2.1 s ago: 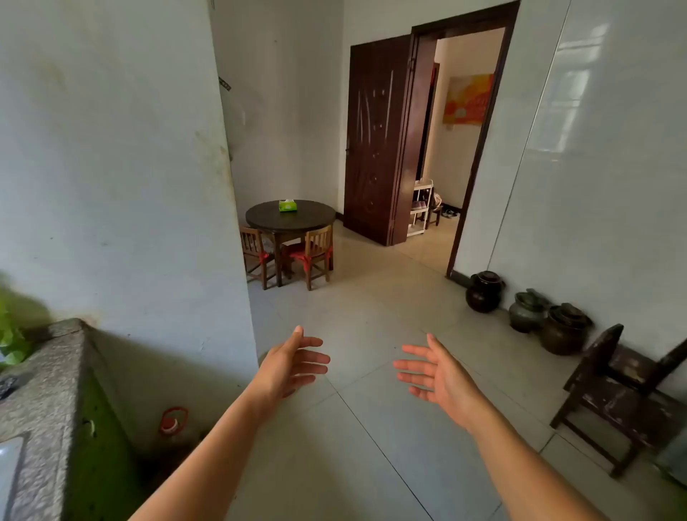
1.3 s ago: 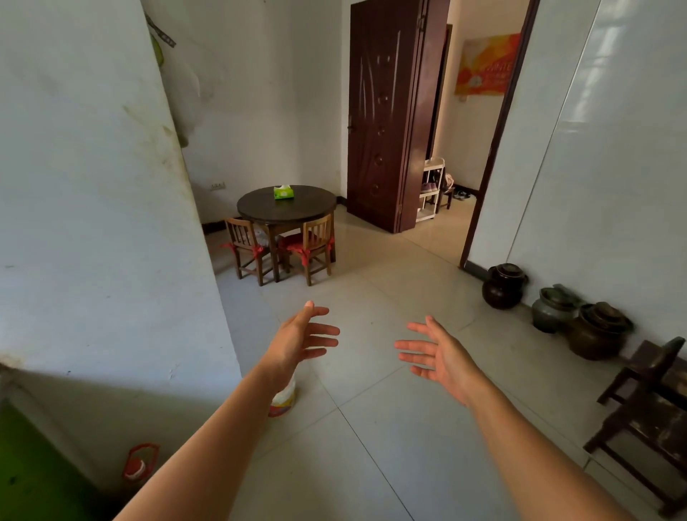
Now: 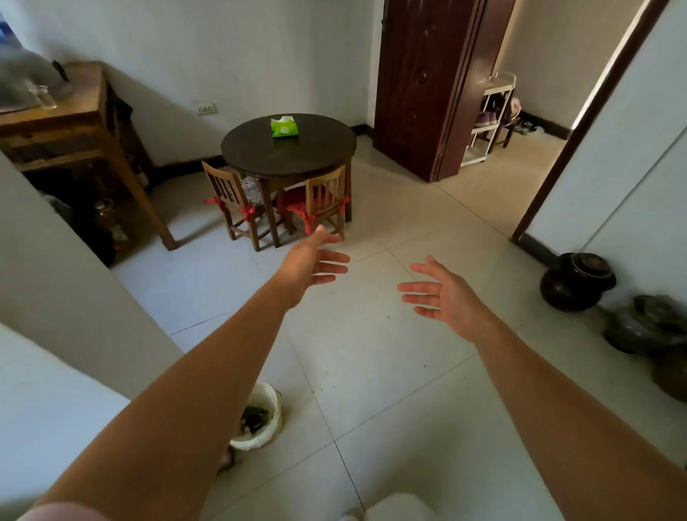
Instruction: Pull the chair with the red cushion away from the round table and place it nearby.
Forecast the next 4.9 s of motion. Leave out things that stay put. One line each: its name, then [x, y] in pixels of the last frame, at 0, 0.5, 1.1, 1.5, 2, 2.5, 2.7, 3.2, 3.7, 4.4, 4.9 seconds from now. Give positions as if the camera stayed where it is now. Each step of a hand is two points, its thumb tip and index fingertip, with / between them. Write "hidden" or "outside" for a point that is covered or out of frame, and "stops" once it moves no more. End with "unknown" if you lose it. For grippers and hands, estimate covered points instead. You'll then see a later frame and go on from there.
small wooden chair with red cushion: [319, 202] [319, 202] [319, 202] [319, 202] [319, 202] [319, 202] [319, 202] [324, 209] [337, 209] [377, 226] [377, 227]
left hand: [322, 226]/[343, 240] [334, 164]/[349, 177] [303, 132]/[314, 143] [260, 113]/[272, 124] [271, 126]/[281, 134] [301, 144]/[306, 148] [306, 167]/[307, 169] [313, 181]/[312, 186] [333, 185]/[332, 189] [379, 202]/[377, 208] [375, 195]/[374, 205]
right hand: [425, 257]/[408, 266] [410, 177]/[398, 188] [361, 138]/[355, 147] [313, 121]/[309, 129] [314, 129]/[316, 136] [334, 144]/[338, 150] [333, 159]/[340, 162] [328, 176]/[332, 179] [347, 177]/[352, 178] [397, 197]/[400, 198] [399, 192]/[396, 201]

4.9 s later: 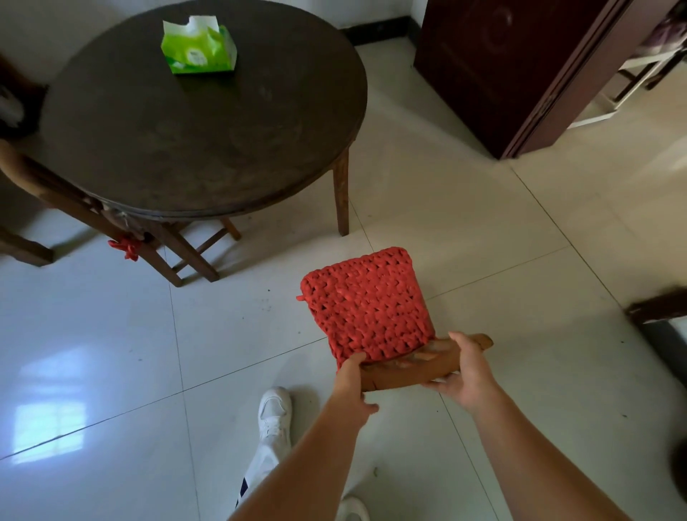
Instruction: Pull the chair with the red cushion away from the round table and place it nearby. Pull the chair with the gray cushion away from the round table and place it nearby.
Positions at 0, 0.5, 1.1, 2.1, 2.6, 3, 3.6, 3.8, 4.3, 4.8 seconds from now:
small wooden chair with red cushion: [380, 325] [363, 324] stops
small wooden chair with gray cushion: [116, 223] [116, 223] [116, 223] [116, 223] [116, 223] [116, 223] [124, 210] [116, 219] [76, 292] [161, 387]
left hand: [371, 353]/[365, 360] [186, 314]/[209, 305] outside outside outside outside [15, 176]/[32, 174] outside/[3, 189] outside outside
right hand: [442, 332]/[430, 340] [361, 283]/[372, 288] outside outside outside outside [45, 180]/[63, 193] [26, 192]/[59, 208] outside [18, 438]/[86, 434]

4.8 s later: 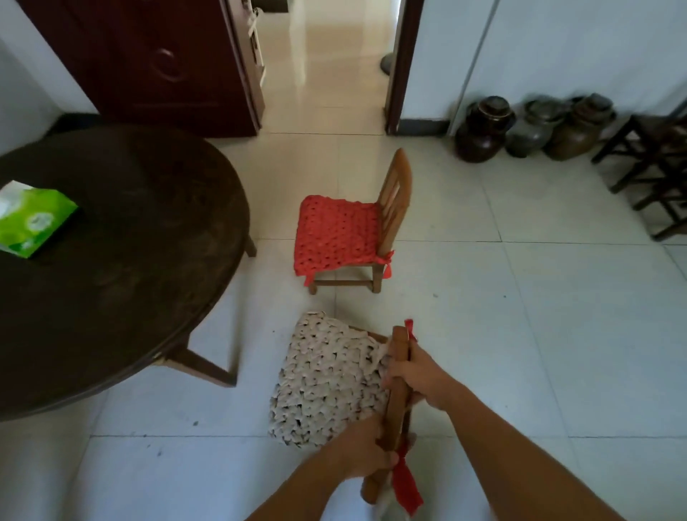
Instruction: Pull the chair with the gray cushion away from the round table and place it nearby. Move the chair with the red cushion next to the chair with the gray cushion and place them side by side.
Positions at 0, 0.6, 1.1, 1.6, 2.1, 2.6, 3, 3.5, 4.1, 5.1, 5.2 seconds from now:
small wooden chair with gray cushion: [343, 387] [414, 362] [420, 357] [439, 355] stops
left hand: [395, 455]/[396, 432] [537, 340]/[507, 333] [530, 317]/[521, 313] [510, 277]/[512, 281] [485, 200]/[486, 209] [468, 141]/[471, 157] [554, 101]/[558, 112] outside outside outside outside
right hand: [383, 372]/[389, 345] [487, 291]/[484, 274] [506, 267]/[519, 273] [534, 248]/[516, 264] [576, 203]/[536, 220] [618, 148]/[558, 181] outside/[651, 151] outside outside outside outside

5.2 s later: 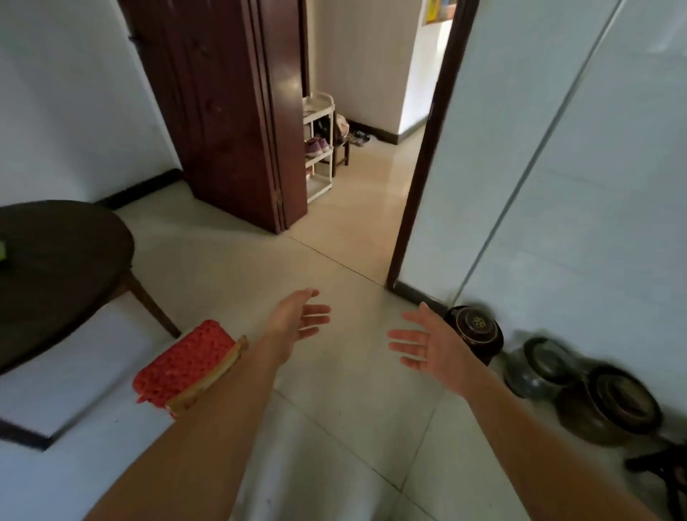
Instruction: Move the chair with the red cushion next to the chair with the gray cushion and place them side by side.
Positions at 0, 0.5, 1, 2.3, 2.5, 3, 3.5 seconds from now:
small wooden chair with red cushion: [196, 371] [196, 371] [196, 371] [206, 376] [204, 377] [223, 417] [241, 460]
left hand: [309, 291]/[321, 295] [256, 286]/[264, 288] [195, 256]/[199, 261] [201, 358]/[190, 386] [208, 363]/[189, 386] [226, 405]/[207, 422] [248, 488]/[233, 519]
right hand: [418, 306]/[399, 317] [346, 242]/[334, 257] [268, 214]/[262, 229] [230, 340]/[240, 348] [231, 353]/[234, 352] [253, 385]/[253, 387] [267, 448]/[279, 458]

